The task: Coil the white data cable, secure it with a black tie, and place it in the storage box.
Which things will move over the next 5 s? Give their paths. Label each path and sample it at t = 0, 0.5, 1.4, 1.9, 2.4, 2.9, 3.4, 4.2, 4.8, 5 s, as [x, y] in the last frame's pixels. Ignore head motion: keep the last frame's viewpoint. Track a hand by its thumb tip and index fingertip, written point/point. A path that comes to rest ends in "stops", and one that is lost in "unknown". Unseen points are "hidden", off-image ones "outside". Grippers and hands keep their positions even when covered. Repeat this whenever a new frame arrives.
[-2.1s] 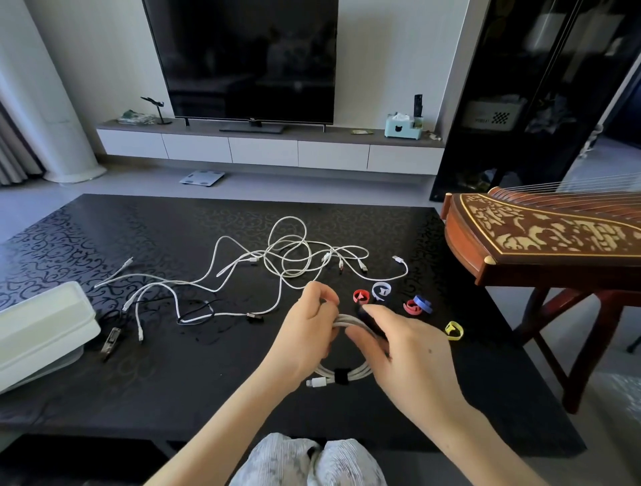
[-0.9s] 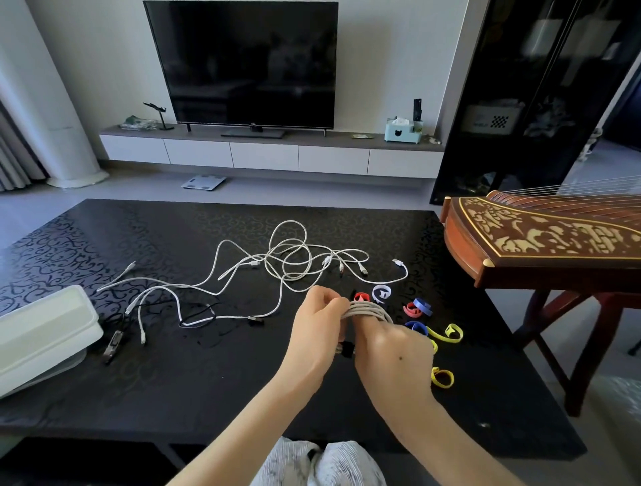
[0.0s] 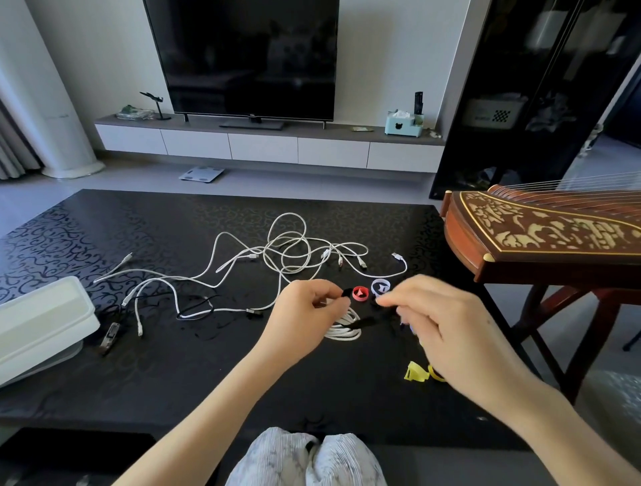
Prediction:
coiled white braided cable: [339, 321] [340, 319] [346, 324] [349, 311] [345, 318] [346, 316] [340, 337] [363, 358] [359, 350] [361, 344]
black velcro tie: [359, 313] [359, 311] [358, 290] [353, 272] [346, 296] [356, 281] [341, 305] [366, 313] [367, 314] [363, 330]
left hand: [349, 297]/[351, 306] [351, 297]/[359, 306] [350, 297]/[356, 317] [343, 283]/[309, 327] [335, 279]/[317, 323] [339, 280]/[328, 324] [358, 305]/[363, 318] [362, 300]/[356, 338] [351, 284]/[356, 312] [366, 295]/[353, 313]
right hand: [399, 307]/[374, 304] [364, 285]/[352, 276] [371, 242]/[368, 251] [360, 213]/[353, 221] [342, 272]/[344, 248] [350, 268]/[343, 275] [367, 272]/[359, 276] [374, 275]/[365, 286] [361, 293]/[355, 303] [365, 308]/[352, 308]

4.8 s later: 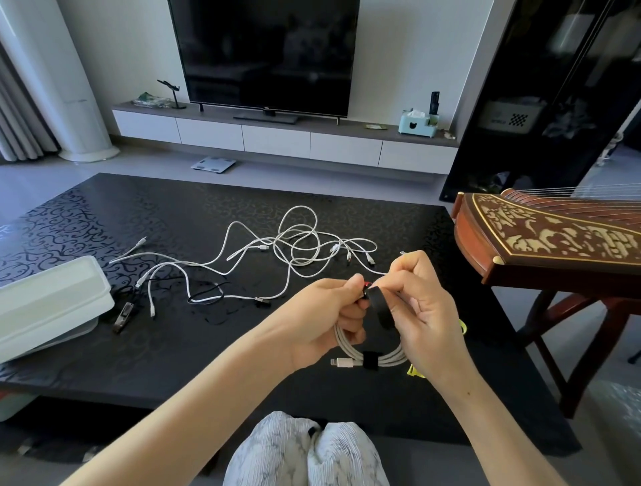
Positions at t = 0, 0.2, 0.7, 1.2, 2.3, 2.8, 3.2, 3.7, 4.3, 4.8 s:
coiled white braided cable: [369, 339] [371, 332] [383, 320] [383, 330] [369, 339] [371, 346] [350, 371] [326, 321] [41, 289] [86, 300]
black velcro tie: [379, 305] [374, 319] [379, 299] [390, 295] [381, 303] [382, 318] [362, 328] [347, 315] [58, 277] [107, 295]
left hand: [363, 276]/[368, 302] [378, 287]/[365, 303] [378, 292]/[371, 282] [377, 292]/[377, 312] [378, 295]/[365, 318] [373, 306]/[358, 333] [360, 319]/[350, 342] [308, 318]/[315, 323] [14, 295]/[26, 300] [58, 297]/[59, 305]
right hand: [374, 284]/[367, 293] [377, 298]/[364, 297] [426, 259]/[380, 273] [385, 274]/[391, 240] [374, 314]/[376, 287] [363, 328]/[361, 269] [369, 342]/[359, 295] [333, 313]/[344, 310] [149, 310]/[146, 313] [172, 311]/[167, 317]

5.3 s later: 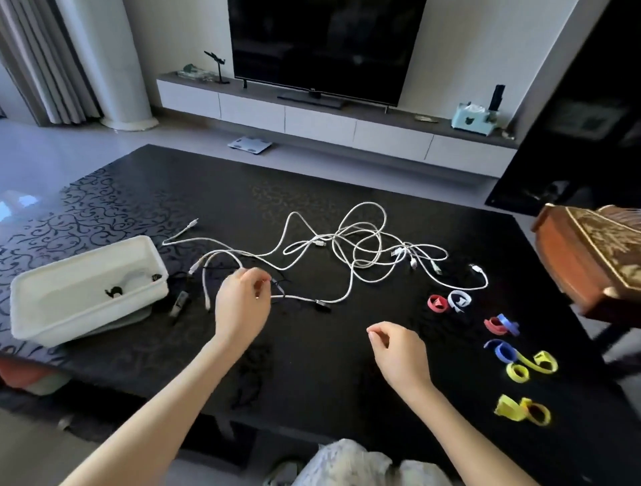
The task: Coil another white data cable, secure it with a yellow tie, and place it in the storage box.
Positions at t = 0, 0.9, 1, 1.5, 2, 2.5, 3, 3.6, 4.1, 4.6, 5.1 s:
white USB data cable: [345, 297] [355, 275] [352, 280] [388, 227] [455, 34] outside [490, 67] [465, 205] [530, 162] [544, 32] outside
tangled white cables: [363, 243] [363, 243] [363, 243] [363, 243] [368, 241] [372, 242] [386, 242] [450, 252] stops
thin black cable: [275, 289] [275, 289] [275, 289] [315, 255] [335, 240] [340, 250] [367, 229] [365, 266] stops
left hand: [263, 283]/[268, 281] [371, 306]/[366, 292] [356, 302]/[348, 291] [388, 227]/[392, 234] [350, 152]/[359, 170] [365, 156]/[367, 185] [368, 143]/[381, 163] [406, 165]/[412, 177] outside outside outside
right hand: [372, 331]/[366, 329] [436, 318]/[443, 325] [430, 307]/[443, 319] [398, 226]/[393, 223] [502, 30]/[483, 50] outside [516, 136]/[505, 145] [476, 206]/[478, 222] [480, 180]/[469, 189] [562, 22]/[530, 81] outside

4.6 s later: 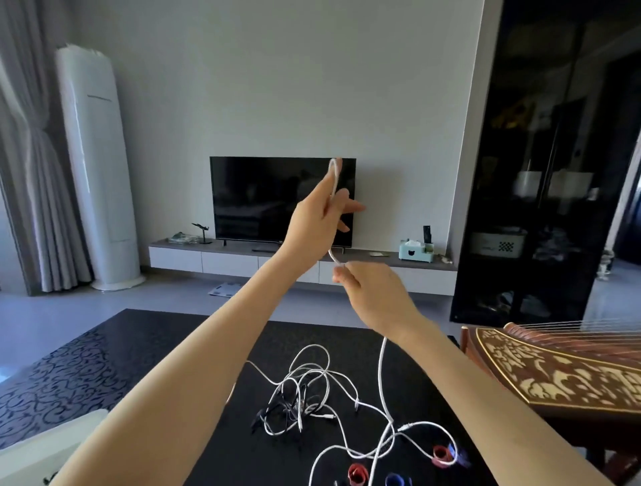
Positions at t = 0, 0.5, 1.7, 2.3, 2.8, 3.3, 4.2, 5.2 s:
white USB data cable: [337, 261] [369, 226] [320, 339] [345, 352] [313, 320] [314, 319] [331, 352] [326, 340]
left hand: [340, 191]/[337, 159] [344, 229]/[377, 256] [327, 270]/[344, 270] [355, 314]/[370, 348] [295, 275]/[317, 270] [334, 316]/[335, 297] [318, 311]/[305, 343] [304, 308]/[297, 347]
right hand: [336, 261]/[343, 280] [385, 215]/[372, 209] [344, 353]/[345, 357] [360, 312]/[362, 305] [367, 378]/[359, 371] [339, 397]/[350, 406] [349, 332]/[325, 350] [341, 337]/[333, 362]

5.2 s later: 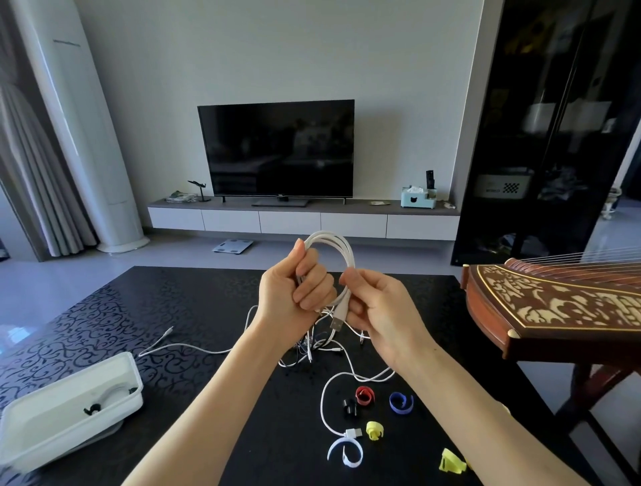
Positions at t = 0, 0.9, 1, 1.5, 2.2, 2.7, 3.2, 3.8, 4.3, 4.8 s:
white USB data cable: [330, 271] [349, 362] [342, 368] [341, 410] [348, 405] [357, 402] [365, 398] [367, 391] [374, 382] [378, 381]
golden yellow velcro tie: [477, 461] [477, 461] [477, 461] [477, 461] [474, 457] [427, 388] [370, 366] [376, 354] [378, 347] [391, 353]
left hand: [306, 241]/[301, 277] [341, 315]/[347, 329] [338, 324]/[343, 336] [349, 381]/[352, 402] [340, 375]/[350, 389] [349, 371]/[356, 382] [360, 367]/[356, 376] [369, 355]/[381, 373] [377, 336]/[365, 366] [389, 349]/[395, 361]
right hand: [344, 267]/[338, 291] [344, 335]/[346, 350] [351, 342]/[352, 367] [347, 383]/[356, 402] [470, 456]/[474, 454] [432, 393]/[437, 405] [391, 388]/[392, 400] [390, 372]/[389, 385] [394, 365]/[399, 386] [401, 362]/[400, 379]

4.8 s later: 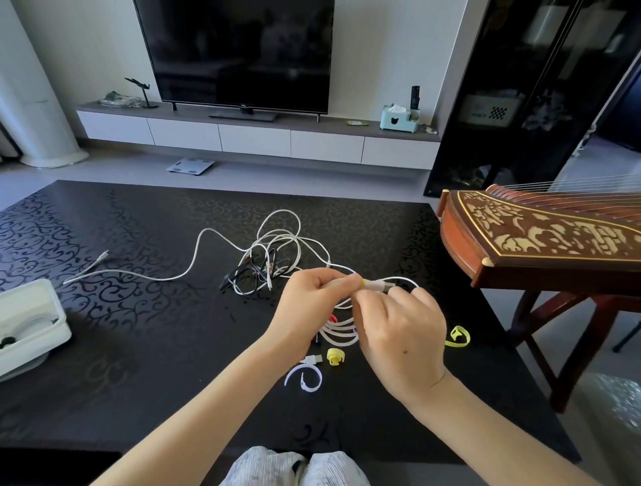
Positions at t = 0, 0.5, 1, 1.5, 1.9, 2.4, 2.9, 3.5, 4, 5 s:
white USB data cable: [343, 315] [356, 326] [377, 319] [372, 305] [350, 295] [355, 311] [369, 307] [366, 286] [363, 295] [355, 316]
golden yellow velcro tie: [361, 284] [374, 304] [389, 284] [384, 269] [353, 275] [375, 277] [386, 270] [378, 263] [372, 279] hidden
left hand: [358, 278]/[365, 292] [373, 298]/[374, 310] [390, 275]/[385, 301] [369, 265]/[392, 265] [355, 253]/[352, 280] [370, 271]/[370, 296] [377, 277]/[383, 293] [373, 264]/[356, 272] [370, 275]/[353, 275] [361, 282]/[352, 292]
right hand: [371, 293]/[369, 312] [363, 286]/[369, 297] [380, 285]/[377, 296] [368, 281]/[364, 286] [377, 259]/[368, 245] [359, 273]/[360, 265] [367, 257]/[370, 266] [374, 247]/[359, 266] [361, 250]/[381, 301] [364, 287]/[353, 304]

